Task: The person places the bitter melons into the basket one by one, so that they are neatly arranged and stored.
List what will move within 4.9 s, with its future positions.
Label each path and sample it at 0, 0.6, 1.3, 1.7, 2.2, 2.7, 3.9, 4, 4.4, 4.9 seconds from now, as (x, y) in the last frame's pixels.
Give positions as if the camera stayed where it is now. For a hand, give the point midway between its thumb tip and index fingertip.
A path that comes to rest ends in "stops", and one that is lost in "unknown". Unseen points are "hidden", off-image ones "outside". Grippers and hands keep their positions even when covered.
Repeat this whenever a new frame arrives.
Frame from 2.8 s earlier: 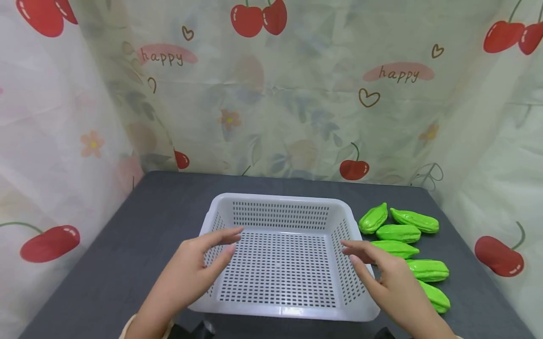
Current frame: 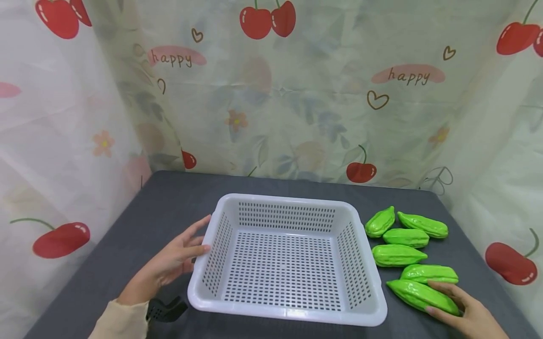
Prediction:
green bitter melon: (423, 297) (425, 297) (425, 297) (427, 297) (430, 279) (423, 238) (287, 215) (280, 218) (260, 232) (245, 246)
right hand: (419, 288) (421, 291) (421, 293) (424, 291) (427, 269) (429, 230) (296, 195) (288, 197) (266, 210) (249, 223)

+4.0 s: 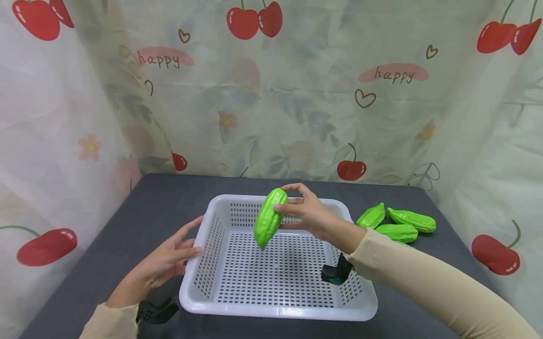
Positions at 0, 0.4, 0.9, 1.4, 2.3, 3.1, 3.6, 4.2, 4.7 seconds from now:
green bitter melon: (270, 218) (250, 232) (236, 246) (235, 249) stops
right hand: (279, 197) (258, 210) (241, 224) (238, 226) (235, 230) stops

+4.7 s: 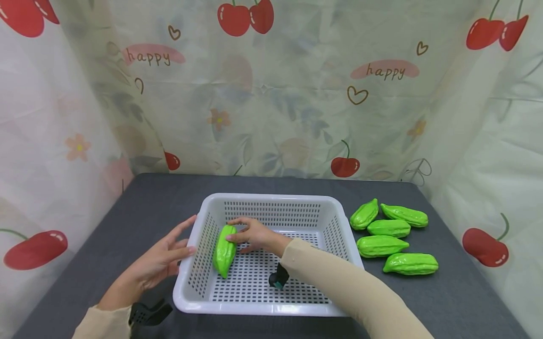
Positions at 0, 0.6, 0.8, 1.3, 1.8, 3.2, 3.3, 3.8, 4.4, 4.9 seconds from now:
right hand: (229, 228) (229, 228) (229, 227) (233, 223) (241, 219) (324, 217) (332, 216) (371, 216) (408, 232) (427, 254)

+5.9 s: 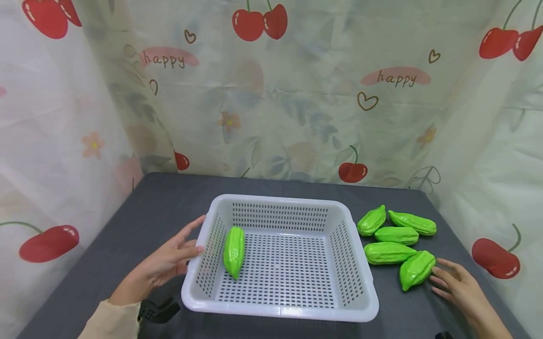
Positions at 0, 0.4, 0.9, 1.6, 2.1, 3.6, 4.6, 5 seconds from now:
green bitter melon: (417, 269) (415, 269) (414, 269) (414, 269) (419, 272) (422, 247) (387, 216) (371, 206)
right hand: (430, 258) (422, 251) (415, 248) (413, 249) (419, 253) (423, 232) (390, 203) (375, 191)

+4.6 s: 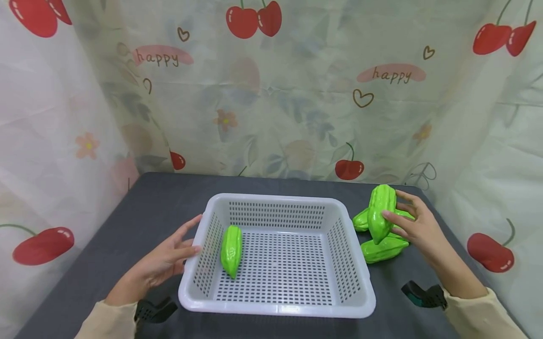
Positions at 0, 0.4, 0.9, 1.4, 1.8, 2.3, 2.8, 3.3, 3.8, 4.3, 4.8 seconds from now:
green bitter melon: (382, 213) (365, 202) (336, 197) (311, 203) (297, 211) (289, 220) (283, 226) (273, 238) (267, 240) (261, 243) (257, 245)
right hand: (386, 199) (372, 188) (342, 181) (316, 189) (301, 196) (293, 204) (286, 211) (276, 221) (269, 224) (264, 228) (261, 229)

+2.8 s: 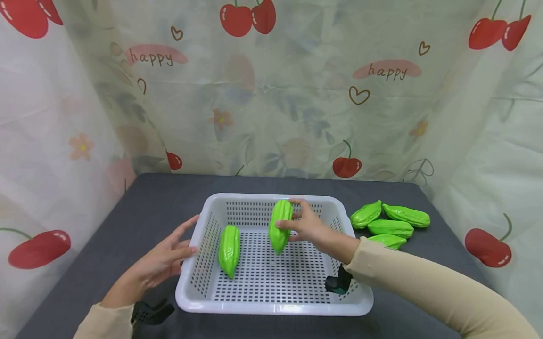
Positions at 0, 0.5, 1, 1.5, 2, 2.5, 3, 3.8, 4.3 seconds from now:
green bitter melon: (281, 225) (271, 237) (265, 239) (258, 243) (255, 244) (252, 247) (249, 248) stops
right hand: (283, 210) (273, 220) (267, 223) (261, 227) (259, 228) (256, 231) (253, 231) stops

